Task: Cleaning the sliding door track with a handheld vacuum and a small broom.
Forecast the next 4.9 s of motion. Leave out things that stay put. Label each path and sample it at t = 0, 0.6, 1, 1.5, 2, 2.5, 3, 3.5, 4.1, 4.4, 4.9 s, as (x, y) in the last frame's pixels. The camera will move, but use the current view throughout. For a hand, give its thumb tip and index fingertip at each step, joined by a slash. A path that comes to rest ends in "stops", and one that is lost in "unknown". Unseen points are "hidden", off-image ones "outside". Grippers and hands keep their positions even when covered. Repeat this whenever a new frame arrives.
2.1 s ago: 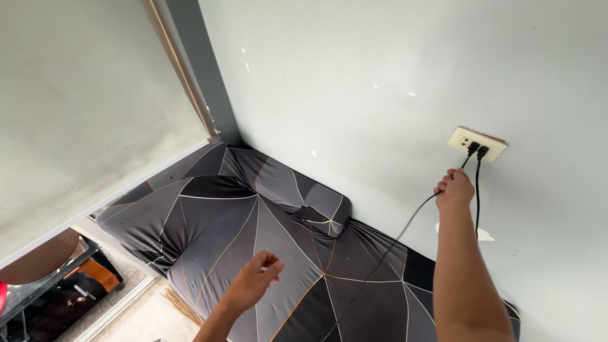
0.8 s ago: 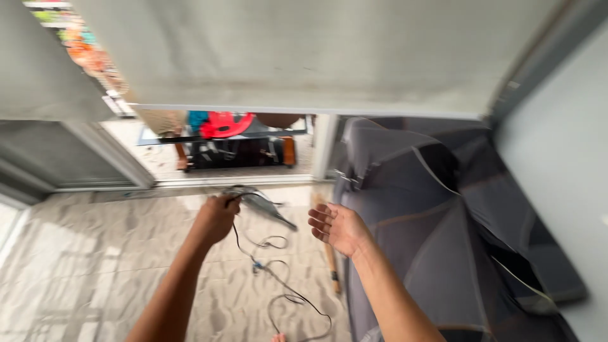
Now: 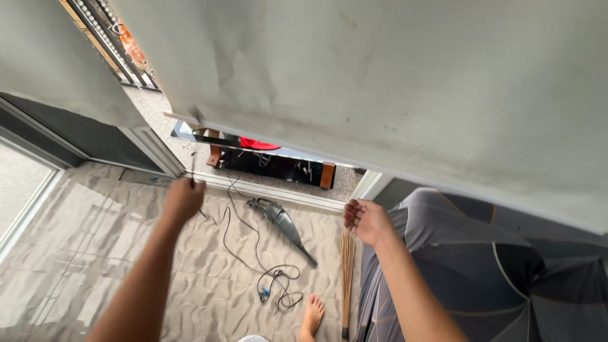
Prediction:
black power cord with plug: (231, 242) (282, 228) (305, 220) stops
sofa with gray geometric cover: (485, 294) (485, 294) (485, 294) (485, 294) (485, 294) outside outside (599, 313) (594, 322) (584, 320) (553, 320)
left hand: (204, 182)/(196, 191) (261, 184)/(254, 188) (367, 194)/(360, 190) (446, 190)/(450, 167) (476, 216)/(459, 195) (473, 231)/(452, 206) (429, 223)/(403, 228) (419, 225)/(403, 232) (423, 226)/(407, 231) (424, 227)/(408, 232) (419, 225)/(404, 230)
right hand: (360, 202)/(353, 205) (419, 199)/(412, 201) (471, 252)/(462, 251) (483, 307)/(472, 302) (483, 294)/(470, 290) (481, 222)/(487, 223) (451, 214)/(456, 222) (455, 217)/(456, 226) (460, 220)/(460, 228) (462, 220)/(462, 227) (456, 218)/(456, 227)

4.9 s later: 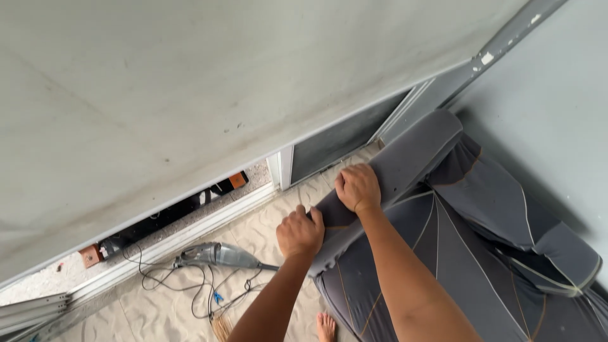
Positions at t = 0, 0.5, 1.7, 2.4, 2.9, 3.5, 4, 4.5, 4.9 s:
sofa with gray geometric cover: (456, 266) (454, 265) (449, 253) (459, 257) (458, 276) (415, 295) (419, 290) (419, 291) (424, 296)
left hand: (313, 206)/(305, 218) (315, 202)/(306, 212) (318, 199)/(310, 210) (319, 199)/(310, 210) (320, 201)/(312, 211) (317, 200)/(308, 205) stops

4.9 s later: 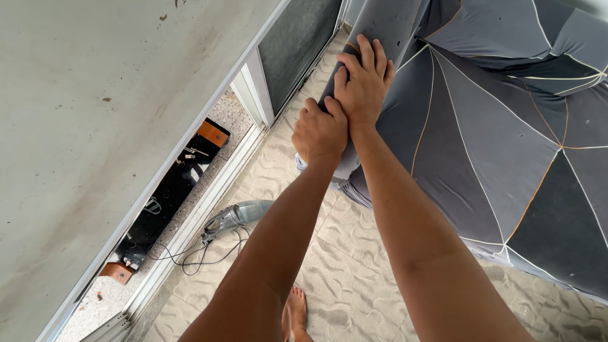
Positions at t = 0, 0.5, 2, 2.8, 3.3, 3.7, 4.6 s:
sofa with gray geometric cover: (494, 138) (502, 126) (515, 112) (512, 108) (519, 108) (512, 132) (507, 308)
left hand: (328, 99)/(317, 114) (327, 98)/(317, 113) (323, 99)/(316, 116) (321, 99)/(317, 117) (321, 95)/(320, 118) (323, 108)/(322, 132) (330, 309)/(327, 316)
right hand: (344, 67)/(340, 63) (341, 66)/(339, 61) (334, 69)/(333, 63) (330, 66)/(331, 62) (317, 70)/(327, 75) (320, 81)/(332, 92) (312, 292)/(325, 287)

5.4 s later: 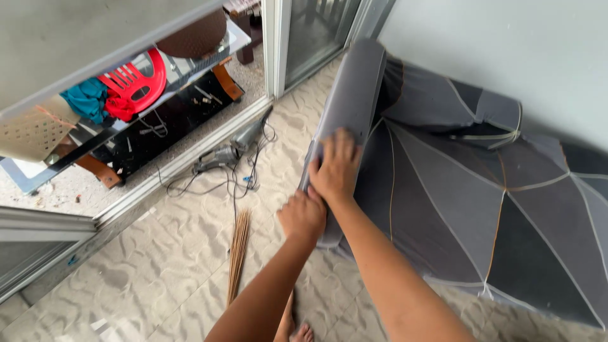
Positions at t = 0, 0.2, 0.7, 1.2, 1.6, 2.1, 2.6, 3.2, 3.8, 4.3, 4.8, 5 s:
sofa with gray geometric cover: (461, 185) (455, 190) (459, 175) (459, 182) (442, 246) (453, 279) (452, 258) (442, 294) (459, 317) (481, 293) (474, 276) (474, 276)
left hand: (312, 190)/(303, 202) (313, 183)/(303, 187) (330, 165)/(310, 182) (335, 167)/(322, 192) (312, 281)/(304, 302) (308, 284)/(300, 277) (333, 199)/(336, 204) (321, 228)/(324, 234) (304, 340)/outside (283, 233)/(288, 236) (250, 182)/(253, 184) (224, 175)/(222, 175)
right hand: (316, 158)/(329, 137) (316, 154)/(361, 146) (344, 148)/(362, 172) (356, 151)/(365, 172) (334, 259)/(341, 267) (329, 212)/(351, 200) (346, 196)/(346, 208) (328, 223)/(332, 230) (327, 275)/(328, 286) (340, 243)/(338, 250) (334, 198)/(331, 205) (336, 173)/(333, 182)

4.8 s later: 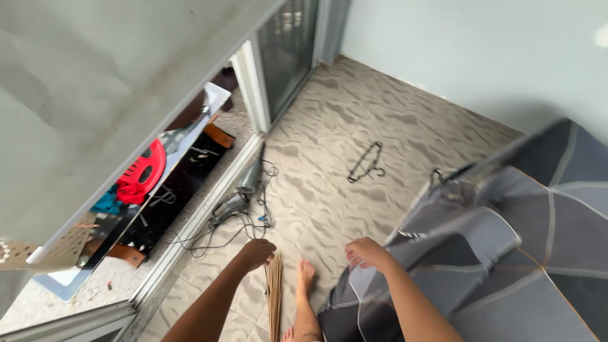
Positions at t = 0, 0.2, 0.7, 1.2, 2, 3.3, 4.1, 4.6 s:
black power cord with plug: (247, 228) (247, 228) (247, 228) (247, 228) (247, 228) (289, 82) (371, 19) (383, 58)
gray handheld vacuum: (243, 192) (243, 192) (243, 192) (243, 192) (252, 192) (349, 59) outside (440, 30)
left hand: (272, 255)/(275, 254) (248, 253)/(246, 252) (265, 220)/(261, 225) (256, 213)/(255, 218) (243, 207)/(234, 200) (331, 71)/(321, 63) outside (426, 24)/(414, 11)
right hand: (347, 248)/(346, 253) (340, 223)/(341, 231) (331, 189)/(330, 194) (306, 177)/(304, 182) (254, 172)/(266, 175) (387, 40)/(380, 37) outside outside/(484, 7)

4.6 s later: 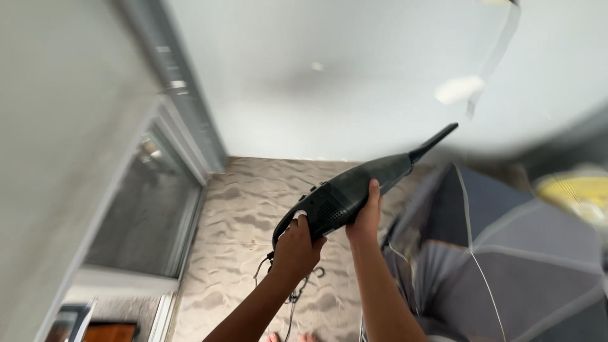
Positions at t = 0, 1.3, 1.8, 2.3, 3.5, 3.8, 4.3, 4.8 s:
black power cord with plug: (295, 294) (363, 256) (327, 331) (327, 331) outside (294, 334) outside outside
gray handheld vacuum: (337, 200) (486, 317) (506, 338) (506, 338) hidden hidden hidden hidden
black clothes hanger: (309, 278) (309, 278) (309, 278) (309, 278) (246, 340) outside outside outside
left hand: (325, 240)/(304, 222) (471, 302)/(460, 283) (384, 251)/(373, 256) outside outside outside outside outside
right hand: (376, 187)/(371, 181) (516, 309)/(525, 332) (459, 261)/(457, 260) (328, 295)/(329, 297) (258, 341)/outside outside (248, 335)/(252, 315) outside

